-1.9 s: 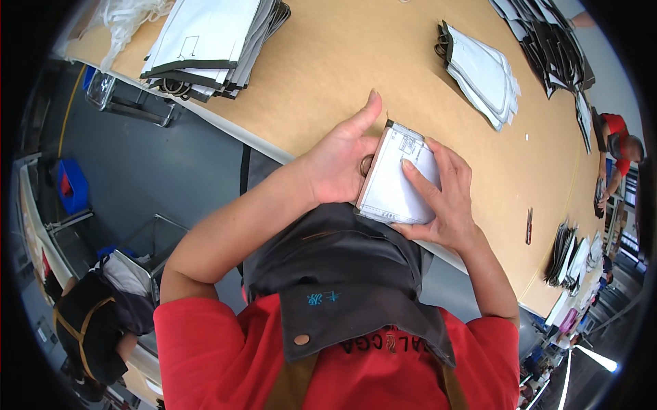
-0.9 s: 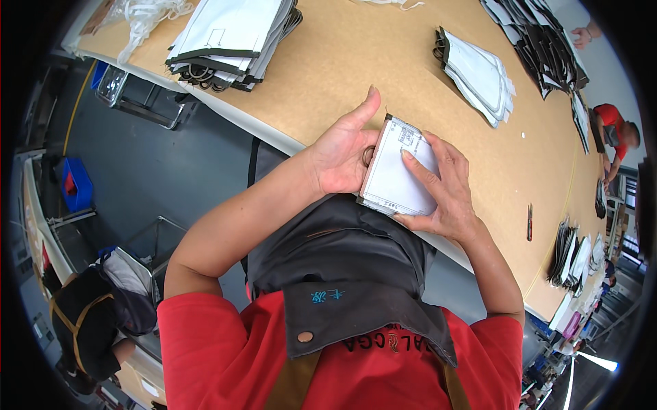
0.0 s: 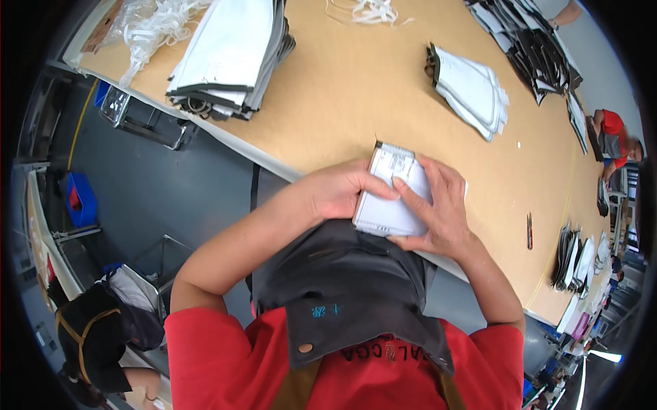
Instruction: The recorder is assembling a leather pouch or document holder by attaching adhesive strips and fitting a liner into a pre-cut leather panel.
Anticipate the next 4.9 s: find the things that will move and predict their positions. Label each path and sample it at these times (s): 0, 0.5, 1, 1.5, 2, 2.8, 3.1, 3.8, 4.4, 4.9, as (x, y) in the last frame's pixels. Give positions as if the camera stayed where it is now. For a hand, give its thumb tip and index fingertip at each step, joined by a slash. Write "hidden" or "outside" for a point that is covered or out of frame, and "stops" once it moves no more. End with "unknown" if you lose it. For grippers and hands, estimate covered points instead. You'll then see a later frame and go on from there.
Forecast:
stack of white-lined pouch panels with paper template and metal ring: (400, 193) (405, 193) (406, 193) (409, 200) (406, 197) (377, 179) (385, 193) (388, 201) (412, 206) (386, 200)
left hand: (397, 195)/(416, 173) (392, 196)/(405, 175) (395, 197)/(405, 174) (399, 206)/(410, 178) (390, 199)/(395, 173) (345, 187)/(347, 149) (319, 197)/(322, 154) (321, 205)/(322, 162) unknown
right hand: (400, 235)/(398, 182) (398, 236)/(394, 183) (399, 236)/(397, 183) (396, 245)/(397, 191) (394, 241)/(395, 187) (485, 192)/(459, 167) (458, 195)/(423, 192) (455, 205)/(429, 204) stops

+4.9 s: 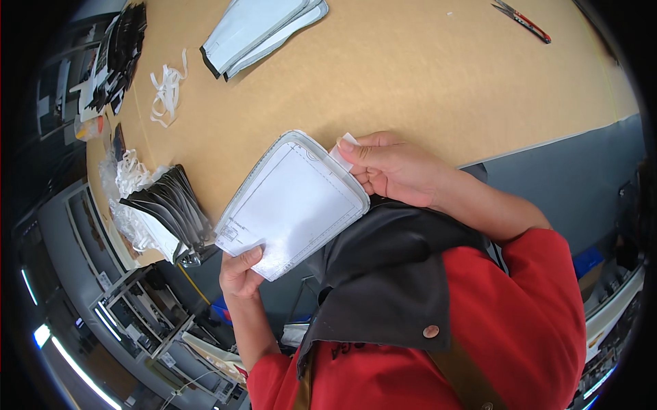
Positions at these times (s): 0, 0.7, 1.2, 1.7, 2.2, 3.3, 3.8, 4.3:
stack of white-lined pouch panels with paper template and metal ring: (293, 205) (289, 207) (285, 202) (284, 202) (284, 197) (280, 190) (275, 190) (281, 194)
left hand: (259, 252)/(253, 214) (268, 257)/(254, 211) (262, 253)/(251, 212) (264, 253)/(250, 214) (267, 251)/(253, 211) (265, 251)/(245, 211) (266, 249)/(248, 211) (277, 247)/(257, 207)
right hand: (343, 139)/(322, 169) (354, 137)/(330, 167) (338, 176)/(320, 173) (330, 186)/(314, 176) (328, 174)/(314, 168) (322, 160)/(309, 150) (325, 162)/(316, 144) (319, 158)/(310, 135)

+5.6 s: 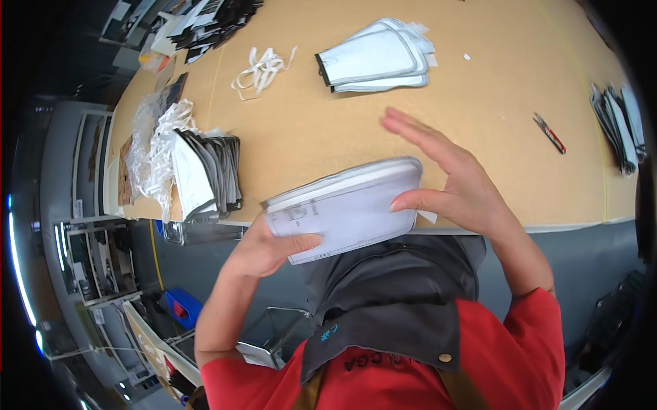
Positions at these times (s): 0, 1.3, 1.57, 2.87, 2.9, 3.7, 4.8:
stack of white-lined pouch panels with paper template and metal ring: (347, 210) (371, 211) (374, 214) (372, 194) (372, 194) (371, 204) (364, 197)
left hand: (318, 244)/(322, 200) (301, 149)/(307, 131) (325, 191)/(338, 178) (340, 187)/(329, 173) (340, 185)/(328, 170) (356, 193)/(361, 183) (342, 199)/(344, 186)
right hand: (400, 200)/(392, 123) (379, 193)/(373, 167) (390, 193)/(384, 170) (383, 191)/(376, 175) (383, 190)/(376, 174) (374, 188)/(365, 175) (385, 181)/(384, 162)

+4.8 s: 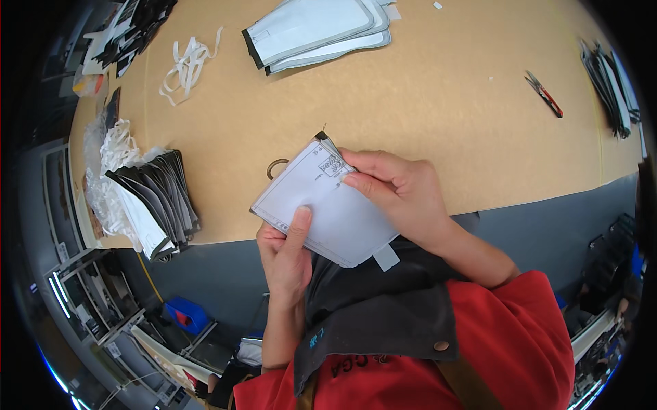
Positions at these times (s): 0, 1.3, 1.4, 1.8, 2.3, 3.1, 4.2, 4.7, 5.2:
stack of white-lined pouch panels with paper template and metal ring: (328, 203) (331, 208) (332, 208) (332, 208) (331, 205) (322, 208) (347, 164) (344, 166) (341, 164)
left hand: (302, 211)/(303, 189) (295, 207)/(298, 186) (294, 208)/(297, 187) (297, 208)/(300, 188) (299, 206)/(299, 186) (289, 207)/(292, 186) (309, 194)/(288, 173) (303, 184)/(279, 163) (305, 207)/(286, 187)
right hand: (351, 181)/(346, 155) (368, 195)/(349, 173) (371, 183)/(354, 173) (373, 180)/(367, 180) (366, 195)/(355, 183) (358, 200)/(351, 157) (372, 172)/(366, 152) (365, 173)/(356, 156) (366, 167)/(356, 151)

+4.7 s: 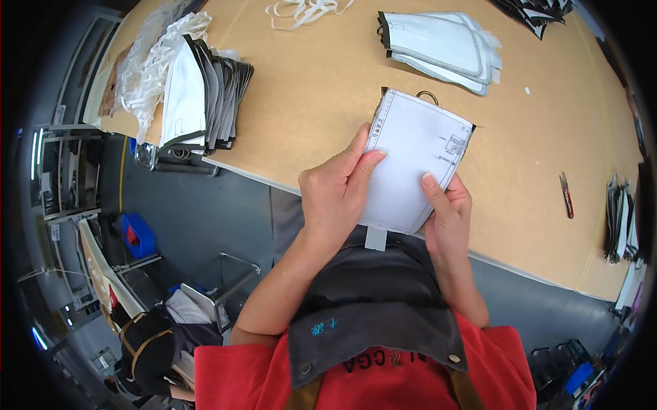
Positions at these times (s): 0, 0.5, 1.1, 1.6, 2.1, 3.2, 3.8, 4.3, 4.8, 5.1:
stack of white-lined pouch panels with paper template and metal ring: (414, 162) (412, 159) (370, 163) (364, 159) (364, 159) (373, 196) (377, 205) (404, 193) (424, 179) (433, 180)
left hand: (374, 157)/(362, 128) (362, 177)/(357, 151) (346, 172)/(352, 157) (346, 173)/(347, 155) (341, 170)/(341, 150) (358, 211)/(364, 193) (365, 219)/(371, 202) (367, 191)/(355, 147) (375, 200)/(367, 169) (378, 192)/(372, 163)
right hand: (427, 176)/(421, 161) (431, 172)/(424, 157) (410, 193)/(396, 175) (408, 187)/(416, 156) (413, 189)/(417, 156) (401, 186)/(419, 140) (395, 181)/(423, 129) (419, 191)/(420, 168) (451, 179)/(448, 158) (461, 185)/(461, 156)

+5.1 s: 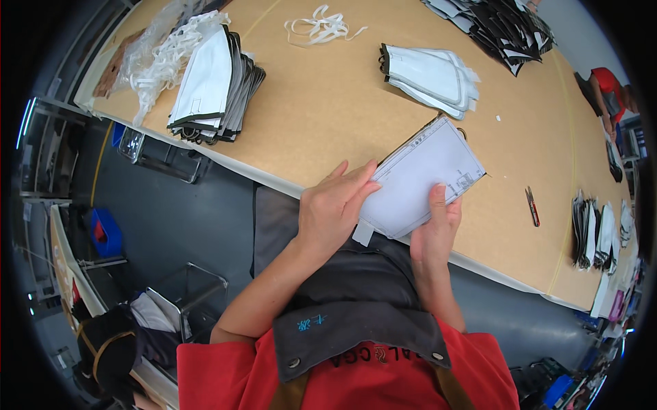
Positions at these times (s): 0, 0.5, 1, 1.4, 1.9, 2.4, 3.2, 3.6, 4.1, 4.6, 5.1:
stack of white-lined pouch panels with paper template and metal ring: (419, 179) (456, 144) (390, 179) (388, 192) (381, 193) (377, 194) (373, 195) stops
left hand: (373, 188)/(370, 161) (425, 182)/(409, 152) (361, 167)/(362, 150) (370, 161)/(369, 130) (365, 164)/(368, 136) (363, 159)/(371, 137) (358, 158)/(360, 138) (361, 159)/(364, 139) (357, 157)/(359, 135) (351, 158)/(340, 126) (355, 160)/(352, 140)
right hand: (442, 184)/(441, 164) (490, 163)/(476, 140) (436, 188)/(427, 151) (406, 190)/(392, 174) (405, 192)/(391, 180) (400, 195)/(388, 182) (392, 196)/(380, 184) stops

